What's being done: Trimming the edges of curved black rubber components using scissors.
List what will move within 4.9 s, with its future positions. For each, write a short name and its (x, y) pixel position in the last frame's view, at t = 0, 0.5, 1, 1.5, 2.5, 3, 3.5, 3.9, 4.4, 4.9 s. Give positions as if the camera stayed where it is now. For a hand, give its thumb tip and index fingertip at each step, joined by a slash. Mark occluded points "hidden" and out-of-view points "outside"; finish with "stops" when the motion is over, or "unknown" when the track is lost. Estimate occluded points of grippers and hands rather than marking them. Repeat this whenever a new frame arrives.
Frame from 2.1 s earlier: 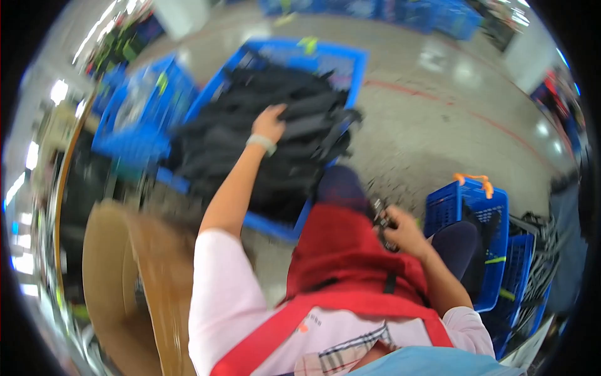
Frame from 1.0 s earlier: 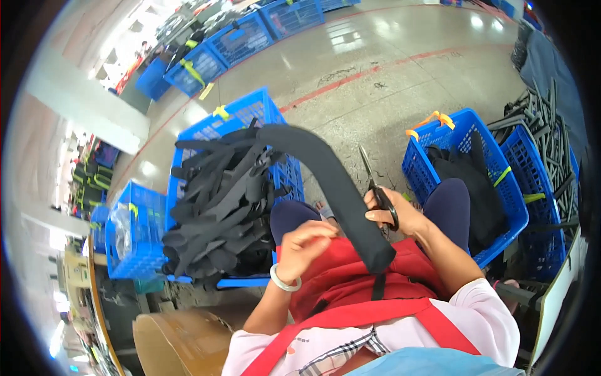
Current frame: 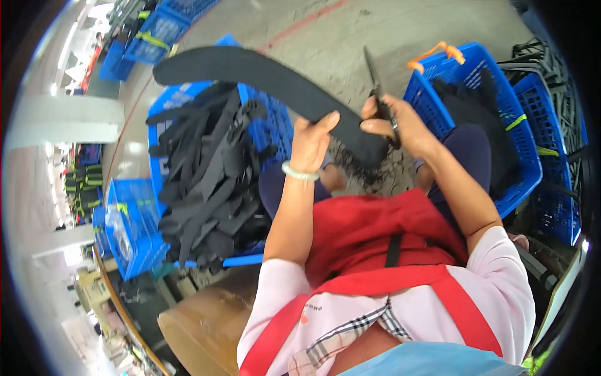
black-handled scissors: (379, 97) (378, 105) (386, 149) (353, 131) (359, 135) (364, 138) (360, 136) (365, 137) (387, 105) (405, 127)
curved black padded strap: (282, 82) (304, 89) (300, 121) (317, 123) (319, 126) (323, 128) (325, 127) (327, 128) (350, 118) (385, 169)
left hand: (336, 115)/(332, 104) (340, 123)/(338, 115) (290, 108)/(285, 101) (313, 116)/(305, 110) (318, 118)/(309, 111) (320, 119)/(313, 111) (323, 121)/(317, 114) (325, 122)/(319, 115) (372, 142)/(368, 128) (386, 149)/(387, 139)
right hand: (364, 128)/(367, 116) (365, 134)/(365, 122) (378, 164)/(380, 153) (354, 170)/(362, 135) (356, 158)/(366, 137) (357, 163)/(367, 139) (355, 166)/(367, 135) (357, 156)/(368, 142) (372, 127)/(382, 125) (390, 135)/(391, 143)

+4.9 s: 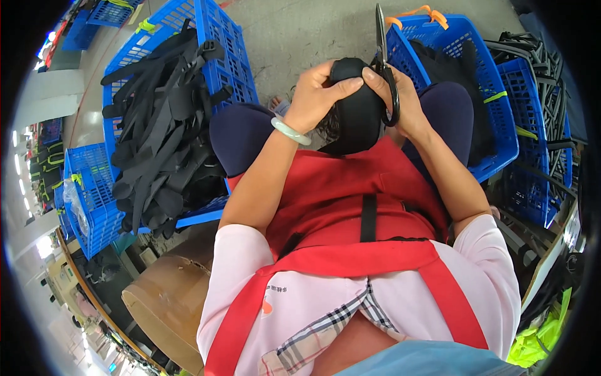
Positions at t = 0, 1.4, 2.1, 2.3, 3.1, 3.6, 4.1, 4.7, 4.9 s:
black-handled scissors: (383, 64) (401, 97) (415, 108) (416, 108) (422, 110) (419, 107) (416, 94) (383, 89) (372, 94)
curved black padded strap: (357, 108) (343, 118) (354, 134) (353, 136) (360, 151) (359, 159) (357, 155) (339, 116) (334, 112)
left hand: (360, 85)/(361, 76) (349, 82)/(352, 77) (367, 102)/(372, 96) (369, 105)/(375, 99) (382, 130)/(393, 118) (387, 142)/(397, 129) (385, 135)/(394, 124) (331, 76)/(335, 72) (318, 69)/(323, 65)
right hand: (365, 70)/(366, 81) (398, 124)/(411, 103) (415, 135)/(428, 111) (418, 138)/(430, 113) (429, 141)/(441, 112) (434, 130)/(438, 96) (428, 112)/(426, 78) (372, 121)/(382, 99) (364, 131)/(382, 101)

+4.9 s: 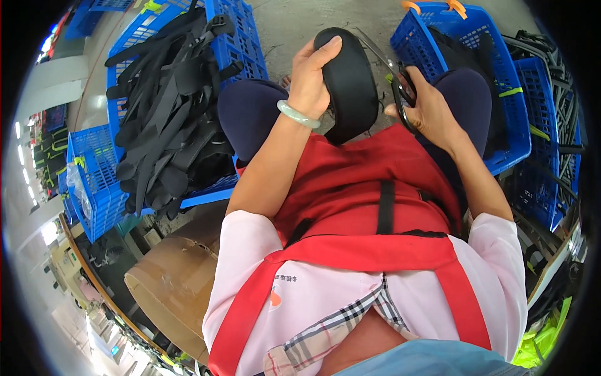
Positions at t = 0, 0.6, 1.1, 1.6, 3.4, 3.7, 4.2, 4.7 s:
black-handled scissors: (393, 72) (395, 71) (502, 37) (425, 55) (384, 79) (383, 73) (369, 69) (371, 69)
curved black padded strap: (353, 87) (357, 86) (366, 14) (282, 23) (292, 22) (296, 29) (292, 23) (287, 22)
left hand: (338, 42)/(343, 39) (344, 41)/(348, 39) (284, 34)/(273, 32) (290, 31)/(284, 17) (336, 59)/(330, 42) (324, 47)/(318, 35) (330, 54)/(322, 38) (320, 49)/(315, 38)
right hand: (384, 110)/(403, 81) (382, 90)/(392, 88) (465, 28)/(464, 39) (392, 71)/(398, 68) (375, 112)/(395, 90) (379, 96)/(397, 84) (373, 98)/(383, 70) (375, 109)/(383, 72)

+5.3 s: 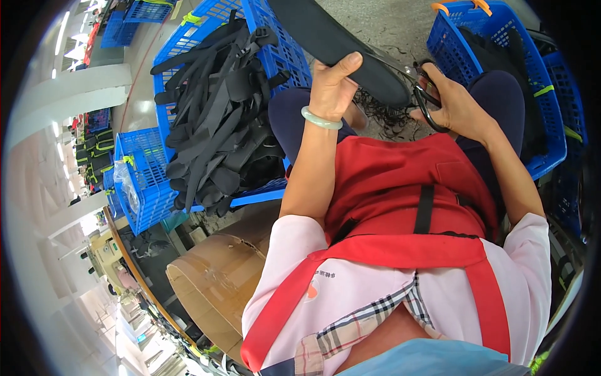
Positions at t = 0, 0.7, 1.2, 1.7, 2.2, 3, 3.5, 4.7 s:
black-handled scissors: (414, 77) (408, 76) (401, 72) stops
curved black padded strap: (324, 36) (327, 39) (326, 37) (340, 44) (338, 44) (345, 49) (352, 63) (357, 67)
left hand: (358, 57)/(349, 46) (349, 54)/(344, 42) (358, 58)/(348, 47) (352, 48)/(348, 39) (359, 55)/(352, 45) (362, 55)/(352, 45) (330, 39)/(345, 31) (351, 57)/(346, 42)
right hand: (417, 116)/(423, 80) (414, 95)/(417, 77) (408, 91)/(411, 73) (409, 93)/(415, 78) (405, 92)/(412, 77) (410, 93)/(415, 79) (411, 91)/(419, 79) (412, 97)/(412, 75)

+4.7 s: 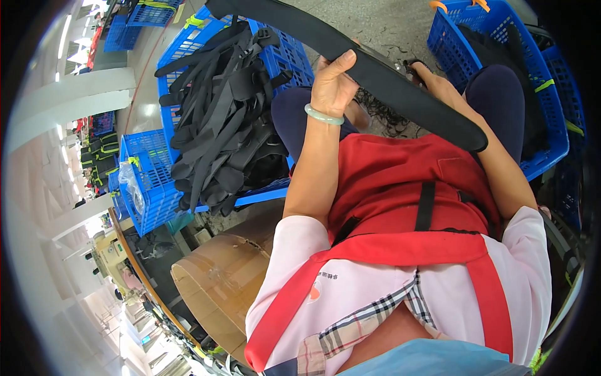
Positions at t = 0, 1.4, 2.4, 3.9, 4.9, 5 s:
black-handled scissors: (402, 68) (539, 79) (474, 24) (417, 43) (414, 89) (414, 91)
curved black padded strap: (357, 64) (524, 48) hidden hidden hidden hidden
curved black padded strap: hidden hidden (237, 59) (313, 21) (324, 42) (324, 43)
left hand: (350, 55)/(345, 41) (394, 66)/(400, 62) (231, 81)/(229, 67) (363, 48)/(359, 40) (363, 69)/(353, 56) (364, 69)/(353, 57)
right hand: (412, 94)/(412, 71) (525, 63)/(525, 65) (460, 35)/(462, 36) (393, 67)/(404, 60) (412, 124)/(419, 99) (412, 123)/(421, 103)

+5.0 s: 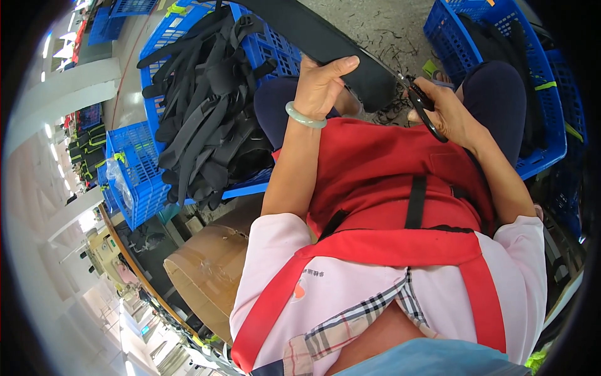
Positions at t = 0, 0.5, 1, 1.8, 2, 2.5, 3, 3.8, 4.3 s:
black-handled scissors: (408, 86) (402, 82) (401, 81) (384, 78) (386, 80) (394, 75) (395, 71) (387, 61) (383, 66)
curved black padded strap: (310, 33) (316, 34) (312, 35) (313, 38) (312, 38) (313, 31) (314, 35) (323, 52) (329, 52)
left hand: (354, 61)/(343, 48) (368, 73)/(362, 56) (365, 74)/(359, 57) (341, 66)/(341, 49) (343, 68)/(344, 53) (355, 62)/(349, 51) (333, 53)/(335, 41) (318, 46)/(320, 36) (336, 54)/(329, 44)
right hand: (405, 121)/(415, 98) (395, 114)/(410, 93) (396, 111)/(409, 95) (386, 118)/(402, 89) (391, 109)/(399, 86) (392, 118)/(406, 79) (404, 107)/(407, 86) (402, 92)/(405, 74) (400, 95)/(395, 72)

